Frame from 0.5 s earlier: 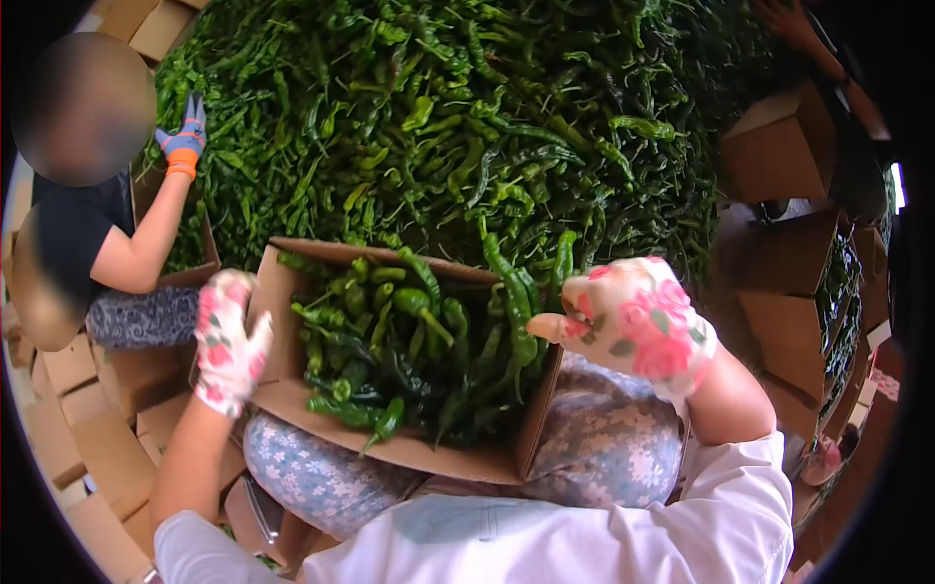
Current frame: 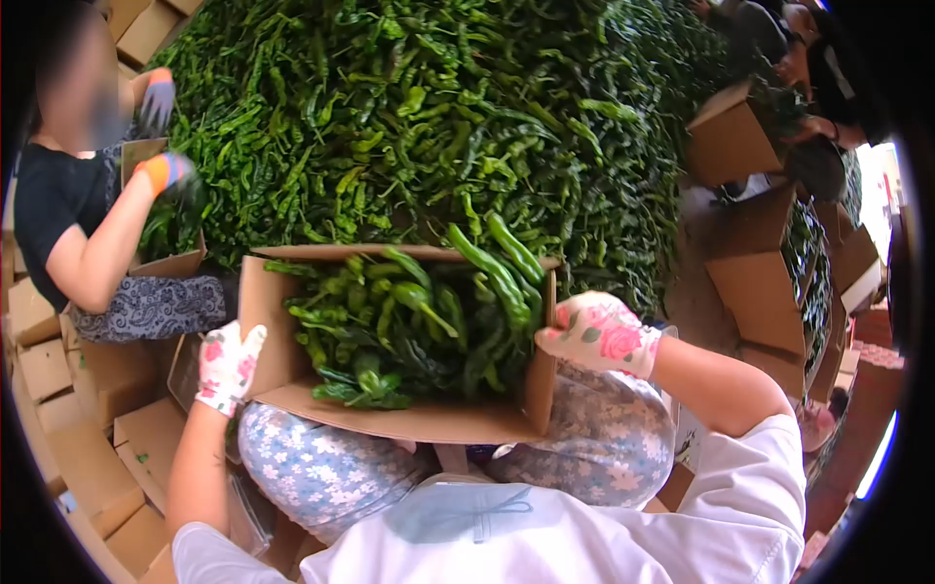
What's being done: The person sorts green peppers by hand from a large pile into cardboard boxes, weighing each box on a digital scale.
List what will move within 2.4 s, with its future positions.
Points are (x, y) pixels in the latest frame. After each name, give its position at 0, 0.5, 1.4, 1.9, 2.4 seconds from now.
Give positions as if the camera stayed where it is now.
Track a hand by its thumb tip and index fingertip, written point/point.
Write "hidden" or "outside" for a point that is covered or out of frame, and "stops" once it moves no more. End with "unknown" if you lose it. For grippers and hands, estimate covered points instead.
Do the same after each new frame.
open cardboard box of green peppers: (400, 342) (675, 338) (699, 458) (699, 458) (739, 501)
left hand: (258, 326)/(248, 329) (487, 233)/(442, 205) (690, 297)/(656, 262) (708, 374)/(682, 341) (813, 441)/(816, 412)
right hand: (545, 333)/(575, 337) (776, 351)/(771, 358) (689, 509)/(714, 491) (681, 499)/(697, 497) (713, 532)/(712, 535)

